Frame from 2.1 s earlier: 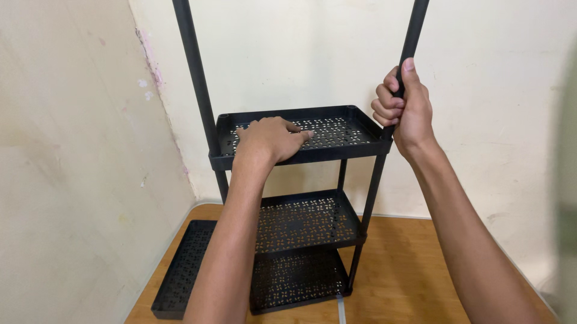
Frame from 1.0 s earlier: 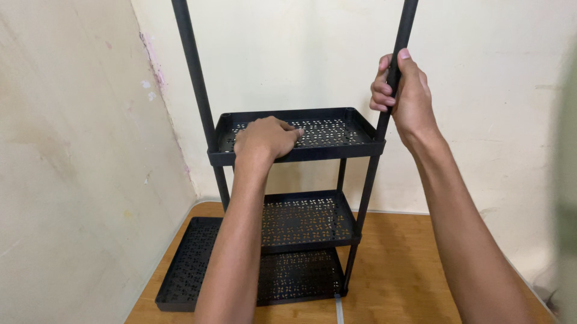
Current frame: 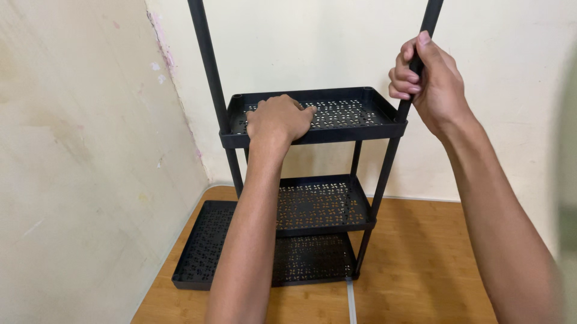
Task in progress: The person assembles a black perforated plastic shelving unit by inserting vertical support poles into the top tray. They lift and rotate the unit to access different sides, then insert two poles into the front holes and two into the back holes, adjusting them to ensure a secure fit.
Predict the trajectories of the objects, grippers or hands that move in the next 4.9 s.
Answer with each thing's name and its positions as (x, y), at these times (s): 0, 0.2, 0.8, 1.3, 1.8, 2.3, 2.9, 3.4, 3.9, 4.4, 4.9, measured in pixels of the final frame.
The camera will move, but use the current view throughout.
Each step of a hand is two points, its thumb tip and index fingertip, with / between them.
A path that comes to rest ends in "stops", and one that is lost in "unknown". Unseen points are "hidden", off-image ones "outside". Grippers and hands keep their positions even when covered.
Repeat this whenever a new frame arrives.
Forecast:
black perforated plastic shelving unit: (307, 205) (305, 203) (310, 223) (307, 206) (304, 195) (306, 196) (302, 199) (302, 206) (300, 199) (304, 204) (310, 202)
black plastic support pole: (426, 31) (423, 34) (433, 29) (433, 13) (423, 13) (425, 12) (426, 10) (429, 10) (425, 9) (429, 9) (433, 23)
black plastic support pole: (204, 38) (204, 38) (204, 38) (202, 17) (197, 19) (199, 18) (196, 16) (199, 17) (198, 21) (206, 18) (209, 36)
left hand: (314, 112)/(298, 119) (311, 114)/(297, 120) (229, 11)/outside (203, 14)/(223, 60) (204, 33)/(224, 76) (195, 29)/(216, 76) (201, 36)/(226, 66) (200, 45)/(216, 91) (198, 43)/(214, 88) (207, 41)/(230, 83) outside
right hand: (425, 30)/(412, 61) (420, 47)/(407, 36) outside (444, 8)/(403, 36) (428, 34)/(406, 76) (422, 33)/(412, 76) (426, 40)/(401, 76) (413, 44)/(397, 80) (413, 41)/(406, 81) (423, 41)/(398, 66) outside

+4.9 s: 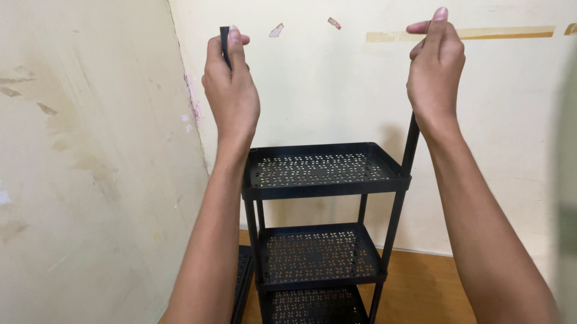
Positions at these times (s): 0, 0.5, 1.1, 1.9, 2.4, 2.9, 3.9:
black plastic support pole: (424, 99) (418, 105) (421, 105) (415, 89) (413, 92) stops
black plastic support pole: (236, 108) (236, 115) (241, 117) (227, 93) (227, 96) stops
left hand: (231, 28)/(247, 42) (223, 32)/(242, 78) (225, 34)/(246, 68) (234, 105)/(246, 137) (232, 106)/(243, 135) (225, 108)/(239, 139) (315, 139)/(309, 126)
right hand: (441, 11)/(413, 33) (436, 13)/(421, 56) (443, 12)/(428, 52) (406, 101)/(394, 117) (406, 101)/(393, 117) (409, 101)/(396, 121) (403, 97)/(393, 117)

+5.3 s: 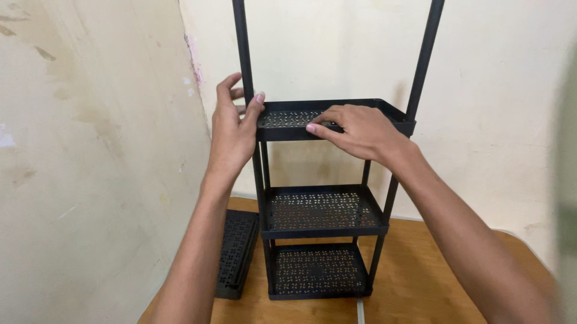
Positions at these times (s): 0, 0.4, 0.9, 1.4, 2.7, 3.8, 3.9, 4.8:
black perforated plastic shelving unit: (321, 211) (313, 218) (314, 215) (314, 216) (310, 212) (313, 217) (313, 217) (308, 215)
black plastic support pole: (243, 40) (246, 46) (239, 44) (237, 42) (238, 43) (234, 47) (236, 47) (231, 47)
left hand: (259, 97)/(239, 77) (255, 112)/(264, 98) (252, 106)/(255, 96) (250, 108)/(243, 93) (226, 48)/(231, 98) (242, 49)/(251, 93) (242, 42)/(235, 56) (314, 116)/(300, 123)
right hand: (310, 130)/(324, 126) (320, 153)/(325, 136) (309, 151)/(319, 128) (311, 151)/(318, 129) (315, 156)/(315, 129) (307, 151)/(320, 128) (307, 151)/(320, 129) (422, 68)/(442, 46)

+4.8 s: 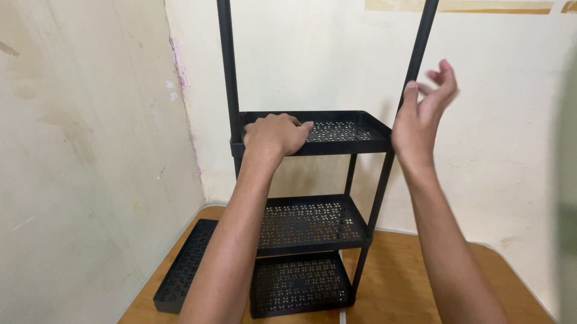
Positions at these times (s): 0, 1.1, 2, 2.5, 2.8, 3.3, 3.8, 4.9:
left hand: (310, 125)/(295, 132) (314, 127)/(298, 135) (282, 109)/(279, 85) (237, 76)/(254, 97) (213, 56)/(234, 96) (217, 50)/(229, 89) (230, 52)/(236, 95) (310, 133)/(308, 126)
right hand: (414, 82)/(434, 62) (415, 63)/(409, 83) (321, 126)/(327, 128) (318, 144)/(329, 130) (315, 130)/(327, 133) (314, 134)/(322, 128) (315, 133)/(324, 128) (371, 97)/(371, 89)

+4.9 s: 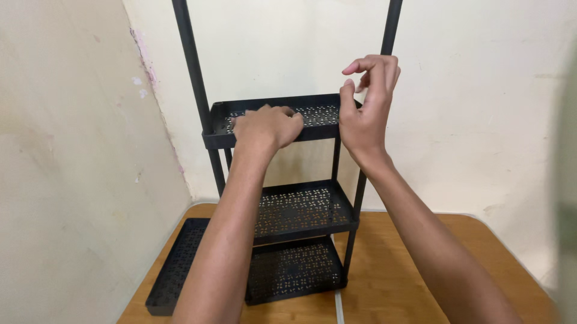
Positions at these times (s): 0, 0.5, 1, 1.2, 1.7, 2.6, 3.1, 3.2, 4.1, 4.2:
black plastic support pole: (389, 34) (390, 47) (390, 44) (389, 43) (391, 37) stops
left hand: (291, 123)/(290, 115) (300, 119)/(290, 120) (304, 118)/(292, 121) (307, 119)/(292, 124) (306, 117)/(291, 121) (223, 66)/(194, 56) (178, 51)/(190, 85) (178, 53)/(189, 84) (188, 41)/(199, 83) (195, 39)/(208, 75)
right hand: (349, 80)/(349, 71) (392, 33)/(373, 49) (398, 32)/(384, 61) (403, 27)/(388, 57) (394, 31)/(401, 30) (287, 124)/(301, 111) (291, 133)/(302, 115) (290, 133)/(302, 113) (283, 126)/(301, 113) (285, 121)/(302, 112)

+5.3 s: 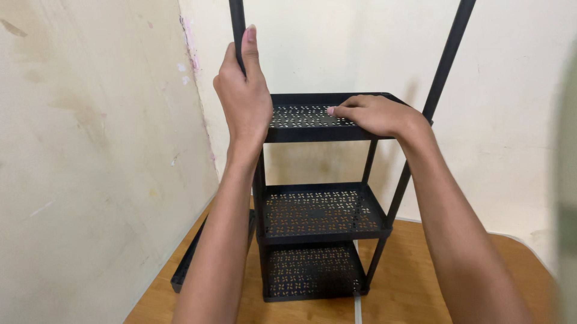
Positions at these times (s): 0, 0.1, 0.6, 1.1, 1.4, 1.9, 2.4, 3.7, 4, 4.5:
black perforated plastic shelving unit: (319, 212) (317, 210) (329, 208) (324, 208) (322, 210) (323, 209) (324, 207) (341, 226) (342, 220) (361, 226)
black plastic support pole: (456, 32) (456, 32) (456, 32) (458, 32) (461, 36) (457, 43) (471, 18) stops
left hand: (248, 33)/(257, 69) (246, 36)/(248, 52) (336, 108)/(328, 79) (344, 112)/(324, 131) (346, 111)/(329, 115) (341, 108)/(328, 113) (261, 119)/(271, 113) (286, 112)/(292, 127) (310, 115)/(309, 132) (361, 137)/(367, 133)
right hand: (328, 111)/(346, 111) (330, 108)/(346, 112) (363, 89)/(355, 80) (461, 27)/(427, 48) (470, 23)/(437, 66) (457, 42)/(447, 36) (326, 122)/(336, 122) (353, 132)/(351, 124) (392, 129)/(380, 120) (445, 96)/(435, 89)

